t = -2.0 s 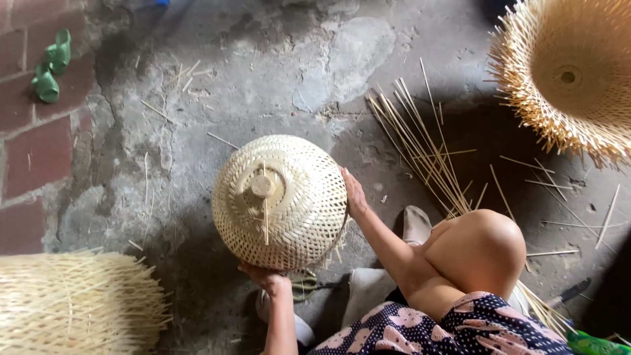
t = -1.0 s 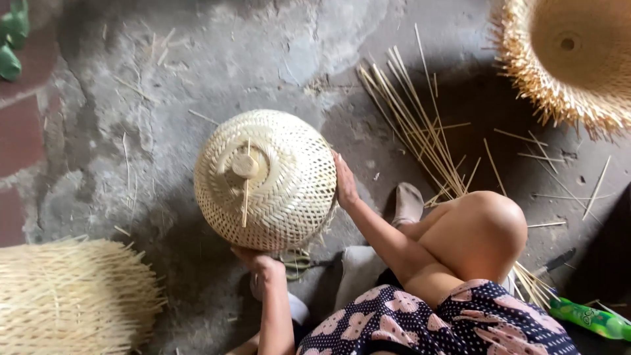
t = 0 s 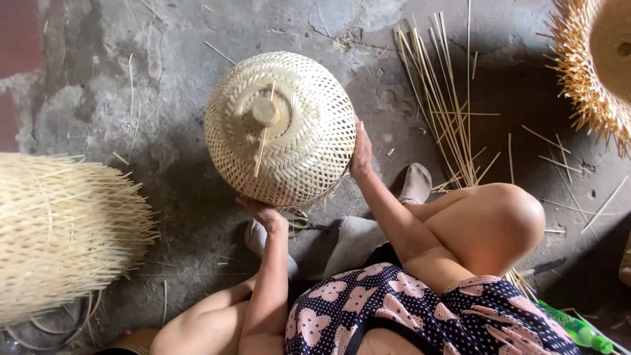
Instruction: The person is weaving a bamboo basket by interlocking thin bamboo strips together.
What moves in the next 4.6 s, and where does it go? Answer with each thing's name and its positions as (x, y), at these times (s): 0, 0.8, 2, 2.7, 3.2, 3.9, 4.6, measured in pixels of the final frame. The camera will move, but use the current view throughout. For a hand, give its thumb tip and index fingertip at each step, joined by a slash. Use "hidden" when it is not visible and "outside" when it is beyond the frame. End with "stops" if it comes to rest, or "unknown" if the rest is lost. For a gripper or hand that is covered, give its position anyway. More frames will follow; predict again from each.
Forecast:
unfinished woven bamboo basket: (280, 129) (272, 127) (292, 208) (285, 247) (291, 306) (290, 309) (298, 318)
left hand: (237, 200)/(239, 191) (189, 169)/(216, 146) (134, 288)/(131, 261) (178, 308)/(153, 294) (239, 349)/outside (279, 315)/(257, 344) (288, 302)/(254, 335)
right hand: (361, 123)/(349, 115) (355, 94)/(338, 101) (411, 125)/(422, 102) (412, 168)/(407, 133) (326, 278)/(327, 250) (306, 317)/(308, 281) (314, 336)/(321, 316)

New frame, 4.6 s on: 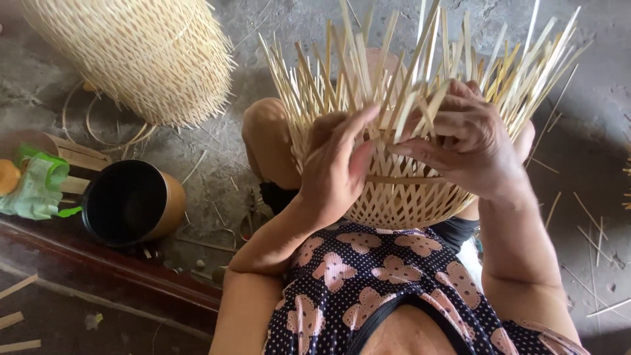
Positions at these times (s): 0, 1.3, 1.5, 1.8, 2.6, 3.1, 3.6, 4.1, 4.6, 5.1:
unfinished woven bamboo basket: (392, 138) (412, 137) (413, 140) (408, 130) (411, 130) (408, 132) (404, 130) (407, 124) (413, 133) (421, 131)
left hand: (376, 142)/(370, 114) (379, 147)/(379, 126) (376, 144)/(378, 119) (396, 146)/(395, 152) (405, 152)/(410, 147) (406, 147)/(421, 147) (423, 143)/(430, 128) (417, 148)/(437, 137) (423, 144)/(425, 125) (421, 148)/(430, 116)
right hand: (396, 158)/(410, 146) (397, 165)/(415, 149) (405, 169)/(411, 161) (411, 143)/(419, 131) (418, 143)/(430, 134) (419, 138)/(437, 110) (437, 155)/(445, 142) (433, 147)/(441, 137) (462, 186)/(482, 152) (461, 207)/(479, 160)

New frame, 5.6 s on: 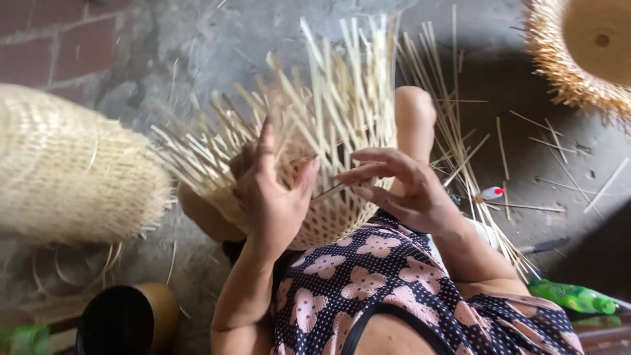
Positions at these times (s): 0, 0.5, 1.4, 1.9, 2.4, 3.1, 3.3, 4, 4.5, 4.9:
unfinished woven bamboo basket: (311, 148) (304, 154) (303, 152) (313, 156) (310, 160) (310, 160) (312, 160) (310, 164) (307, 169) (311, 175)
left hand: (317, 160)/(273, 120) (318, 156)/(309, 150) (322, 163)/(322, 154) (322, 161)/(322, 159) (323, 159)/(313, 145) (329, 157)/(319, 140) (326, 159)/(313, 137) (327, 173)/(316, 143) (321, 180)/(305, 153) (301, 197)/(279, 182)
right hand: (360, 196)/(350, 156) (359, 198)/(349, 160) (346, 156)/(340, 134) (332, 159)/(339, 148) (337, 169)/(338, 157) (364, 147)/(370, 136) (385, 135)/(392, 127) (419, 105)/(414, 89) (403, 114)/(394, 93) (408, 127)/(405, 98)

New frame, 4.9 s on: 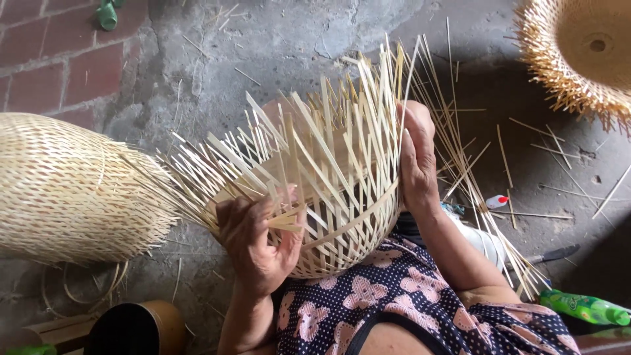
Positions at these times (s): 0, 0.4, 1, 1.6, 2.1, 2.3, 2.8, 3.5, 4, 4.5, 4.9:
unfinished woven bamboo basket: (314, 187) (313, 184) (308, 180) (308, 183) (304, 189) (303, 189) (301, 191) (306, 190) (315, 177) (293, 180) (307, 174)
left hand: (304, 209)/(281, 196) (282, 197)/(266, 192) (267, 189)/(244, 184) (292, 212)/(252, 189) (289, 211)/(250, 189) (288, 209)/(252, 192) (281, 203)/(254, 187) (269, 206)/(248, 195) (258, 213)/(231, 196) (231, 220)/(201, 206) (237, 216)/(209, 203)
right hand: (406, 137)/(402, 109) (419, 118)/(412, 99) (399, 127)/(392, 110) (396, 126)/(385, 111) (397, 130)/(387, 115) (414, 130)/(411, 118) (344, 214)/(350, 195) (365, 197)/(365, 185) (453, 168)/(461, 162) (447, 206)/(464, 194) (462, 207)/(461, 206)

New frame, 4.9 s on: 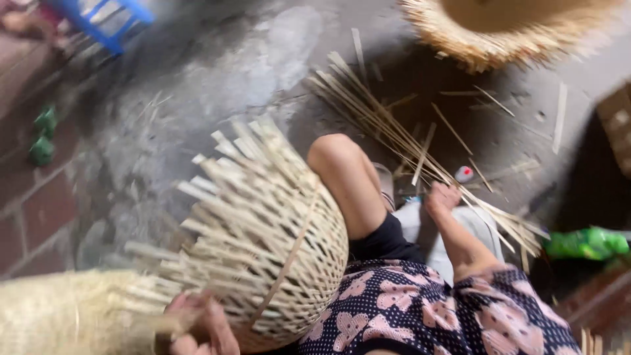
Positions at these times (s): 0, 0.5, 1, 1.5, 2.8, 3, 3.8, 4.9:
unfinished woven bamboo basket: (261, 242) (261, 259) (268, 252) (248, 231) (259, 252) (257, 253) (232, 291) (238, 268)
long thin bamboo strip: hidden hidden hidden hidden (434, 157) (422, 140) (321, 159) (365, 228)
left hand: (207, 318)/(176, 318) (216, 310)/(193, 305) (222, 306)/(197, 303) (206, 303)/(173, 301) (215, 308)/(191, 320) (216, 307)/(199, 315) (226, 309)/(175, 314) (209, 312)/(170, 322)
right hand: (429, 189)/(429, 188) (421, 173)/(421, 175) (422, 177)/(423, 178) (440, 174)/(438, 167) (435, 160)/(431, 149) (424, 149)/(418, 132) (340, 171)/(345, 172) (350, 268)/(341, 272)

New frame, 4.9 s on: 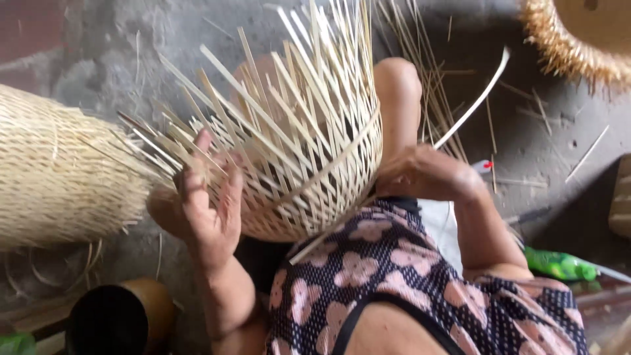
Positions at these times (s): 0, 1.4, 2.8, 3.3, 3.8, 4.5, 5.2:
unfinished woven bamboo basket: (286, 138) (274, 164) (287, 151) (276, 160) (276, 158) (276, 157) (282, 158)
left hand: (235, 171)/(205, 155) (264, 175)/(256, 177) (274, 172)/(257, 157) (287, 167)/(259, 153) (275, 164)/(273, 161) (291, 157)/(272, 151) (299, 162)/(265, 132)
right hand: (383, 193)/(370, 194) (294, 156)/(281, 128) (287, 158)/(287, 149) (297, 165)/(292, 159) (301, 136)/(301, 128) (315, 146)/(319, 135) (312, 156)/(311, 139)

